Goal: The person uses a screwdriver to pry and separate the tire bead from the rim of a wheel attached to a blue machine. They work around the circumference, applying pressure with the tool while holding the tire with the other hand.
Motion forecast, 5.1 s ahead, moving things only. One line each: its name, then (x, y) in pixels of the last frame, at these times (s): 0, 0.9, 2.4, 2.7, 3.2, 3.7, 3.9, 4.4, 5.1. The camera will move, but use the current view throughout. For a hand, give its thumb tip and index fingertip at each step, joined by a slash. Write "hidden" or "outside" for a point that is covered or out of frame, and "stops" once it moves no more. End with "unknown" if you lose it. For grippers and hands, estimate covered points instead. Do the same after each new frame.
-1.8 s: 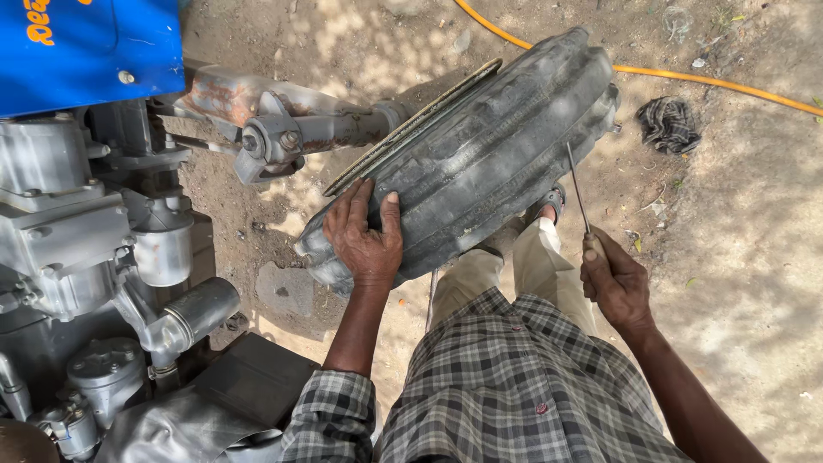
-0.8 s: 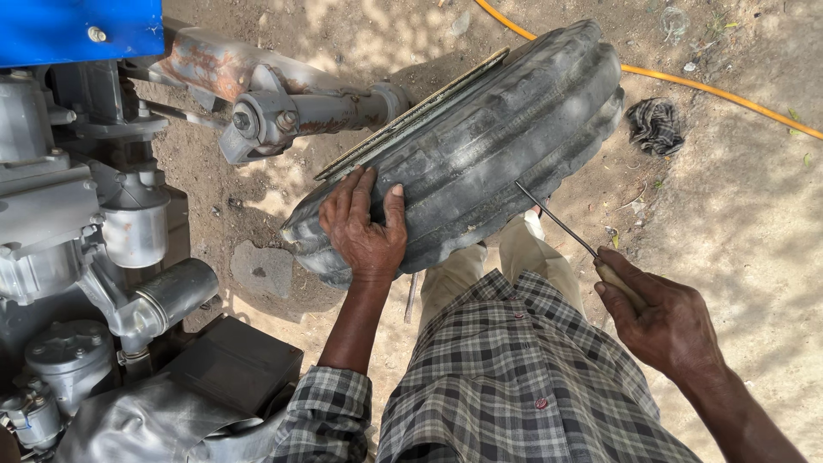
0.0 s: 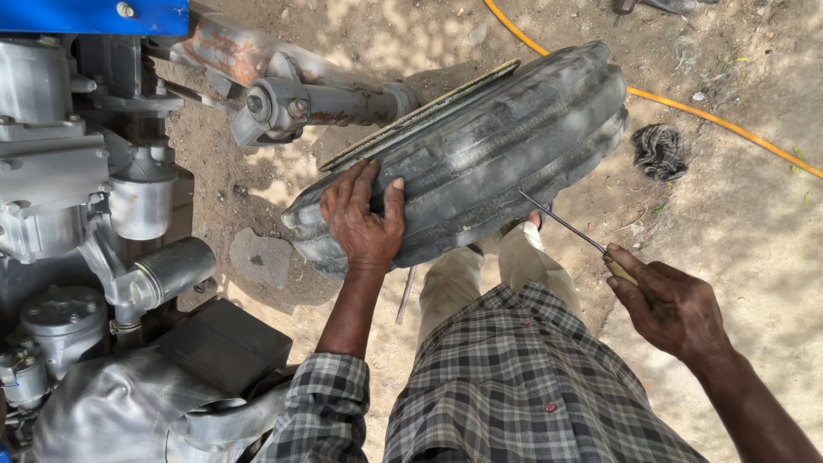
wooden-handled screwdriver: (598, 247) (580, 259) (564, 261) (581, 249) (541, 262) (603, 240) (582, 250) (569, 256) (605, 252)
tractor wheel with black tire: (459, 157) (453, 149) (467, 150) (465, 154) (461, 150) (470, 152) (462, 152) (459, 151) (443, 162)
left hand: (398, 183)/(374, 165) (399, 185)/(374, 165) (381, 185)/(359, 164) (325, 205)/(310, 183) (380, 177)/(359, 158) (352, 188)/(337, 171) (324, 202)/(307, 181) (367, 182)/(351, 167) (371, 185)/(354, 171)
right hand: (613, 282)/(613, 250) (595, 300)/(598, 271) (585, 303)/(586, 265) (602, 288)/(603, 248) (561, 298)/(559, 263) (624, 274)/(627, 240) (607, 287)/(610, 251) (614, 291)/(615, 261) (627, 293)/(621, 254)

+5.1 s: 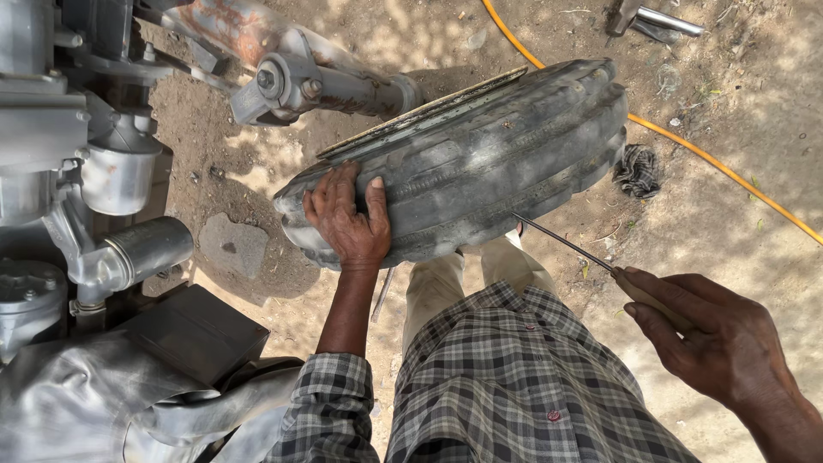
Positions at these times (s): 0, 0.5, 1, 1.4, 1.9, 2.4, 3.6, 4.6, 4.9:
wooden-handled screwdriver: (610, 268) (604, 265) (570, 256) (563, 266) (594, 271) (623, 274) (580, 267) (584, 284) (647, 272)
tractor wheel with black tire: (453, 163) (445, 163) (411, 156) (381, 137) (420, 162) (436, 176) (443, 163) (437, 177) (437, 180)
left hand: (378, 179)/(359, 163) (388, 178)/(365, 158) (397, 183)/(373, 168) (406, 178)/(386, 161) (433, 180)/(410, 155) stops
right hand: (627, 308)/(625, 271) (630, 307)/(616, 268) (596, 305)/(588, 264) (566, 313)/(576, 279) (598, 302)/(602, 279) (633, 310)/(633, 278) (582, 299)/(591, 273) (603, 322)/(611, 288) (650, 314)/(666, 285)

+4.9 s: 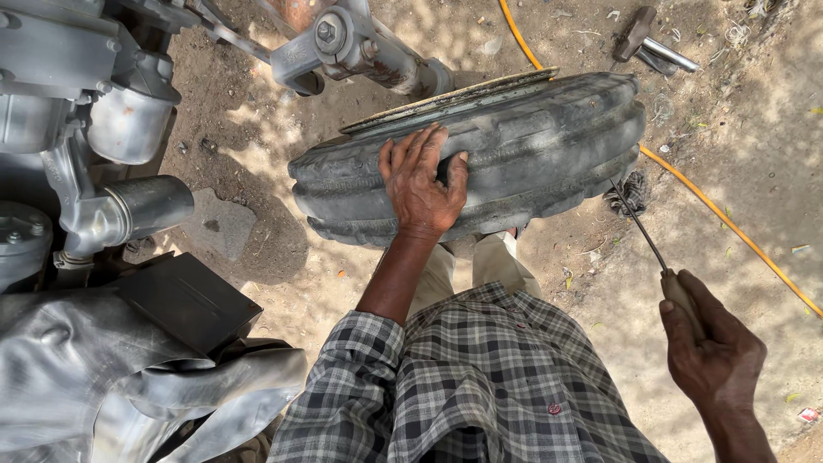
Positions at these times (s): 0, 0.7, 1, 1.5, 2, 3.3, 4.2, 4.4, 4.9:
wooden-handled screwdriver: (662, 265) (638, 281) (639, 282) (615, 282) (601, 282) (599, 281) (599, 268) (556, 271) (537, 275)
tractor wheel with black tire: (468, 158) (480, 154) (484, 150) (476, 155) (475, 158) (477, 155) (471, 150) (460, 149) (452, 140)
left hand: (459, 158)/(442, 131) (333, 156)/(311, 139) (390, 145)/(370, 128) (334, 155)/(327, 144) (304, 163)/(317, 156) (421, 156)/(398, 137) (394, 145)/(374, 135) (396, 145)/(377, 134) (421, 130)/(403, 121)
right hand: (664, 305)/(679, 278) (648, 316)/(660, 289) (652, 317)/(665, 288) (631, 319)/(643, 287) (617, 317)/(623, 284) (609, 313)/(622, 280) (610, 306)/(622, 272) (576, 310)/(581, 277) (546, 315)/(552, 282)

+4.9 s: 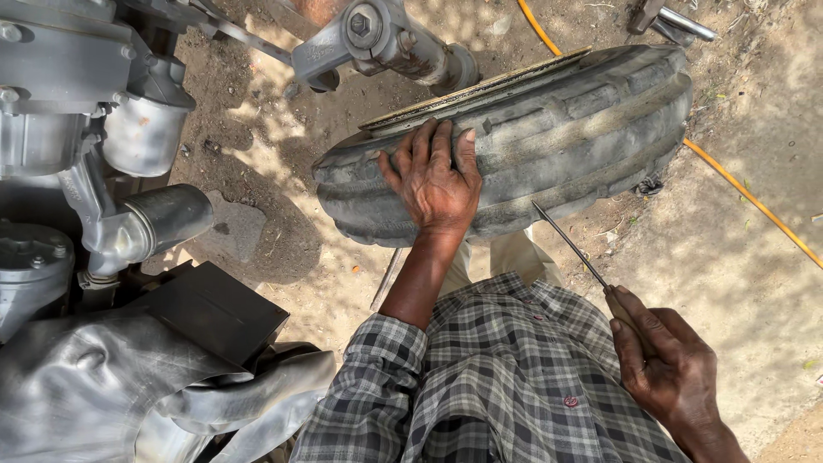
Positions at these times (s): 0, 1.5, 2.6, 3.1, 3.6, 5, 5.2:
wooden-handled screwdriver: (603, 284) (763, 275) (651, 286) (637, 279) (646, 270) (663, 262) (667, 259)
tractor wheel with black tire: (504, 145) (517, 142) (534, 138) (531, 131) (502, 133) (517, 126) (525, 127)
left hand: (472, 137)/(448, 127) (460, 136)/(445, 124) (478, 125)/(457, 104) (431, 149)/(405, 125) (339, 164)/(327, 143) (364, 154)/(335, 136) (403, 148)/(376, 129)
right hand: (616, 326)/(621, 291) (764, 303)/(784, 286) (653, 315)/(671, 291) (639, 307)/(651, 285) (647, 298)/(658, 277) (665, 288)/(678, 268) (667, 291)/(682, 268)

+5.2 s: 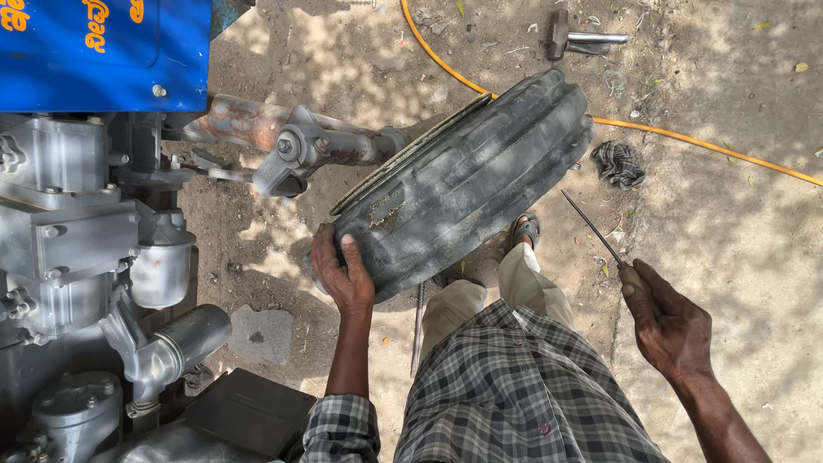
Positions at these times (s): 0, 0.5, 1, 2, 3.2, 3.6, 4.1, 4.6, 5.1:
wooden-handled screwdriver: (619, 261) (611, 271) (607, 281) (612, 300) (607, 296) (599, 293) (585, 288) (579, 290) (533, 287)
tractor wheel with black tire: (451, 184) (454, 186) (443, 198) (426, 210) (428, 218) (427, 199) (414, 202) (409, 212) (417, 205)
left hand: (349, 237)/(329, 226) (321, 250)/(311, 238) (311, 276)/(294, 266) (290, 289)/(268, 283) (358, 253)/(342, 239) (260, 291)/(243, 292) (272, 270)/(256, 266) (407, 228)/(379, 204) (407, 220)/(396, 200)
right hand: (627, 292)/(638, 265) (623, 304)/(631, 273) (622, 316)/(632, 286) (621, 331)/(635, 301) (615, 332)/(629, 299) (608, 325)/(621, 295) (595, 320)/(605, 290) (586, 321)/(598, 289) (545, 320)/(550, 288)

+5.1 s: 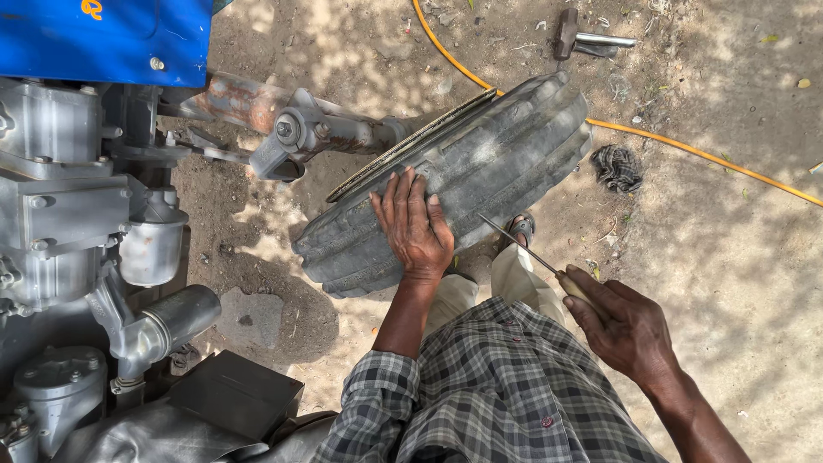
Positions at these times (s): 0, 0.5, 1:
wooden-handled screwdriver: (554, 270) (713, 246) (599, 312)
left hand: (433, 198)/(423, 178) (428, 208)/(401, 187) (313, 277)/(276, 284)
right hand: (566, 303)/(572, 272) (717, 275)/(727, 260) (606, 330)/(610, 313)

